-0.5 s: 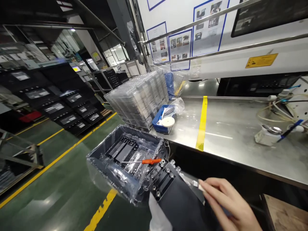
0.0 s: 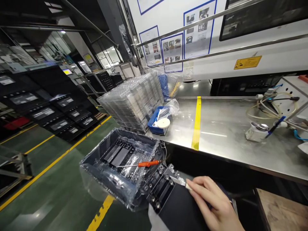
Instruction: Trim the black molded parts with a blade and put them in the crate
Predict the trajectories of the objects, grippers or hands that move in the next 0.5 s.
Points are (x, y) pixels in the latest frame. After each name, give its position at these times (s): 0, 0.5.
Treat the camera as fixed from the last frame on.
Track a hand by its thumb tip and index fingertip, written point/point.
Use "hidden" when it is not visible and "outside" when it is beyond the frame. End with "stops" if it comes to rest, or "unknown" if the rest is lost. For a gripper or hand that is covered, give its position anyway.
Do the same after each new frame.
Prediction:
slim metal trimming knife: (183, 183) (191, 182)
right hand: (195, 191)/(185, 181) (204, 188)/(193, 178)

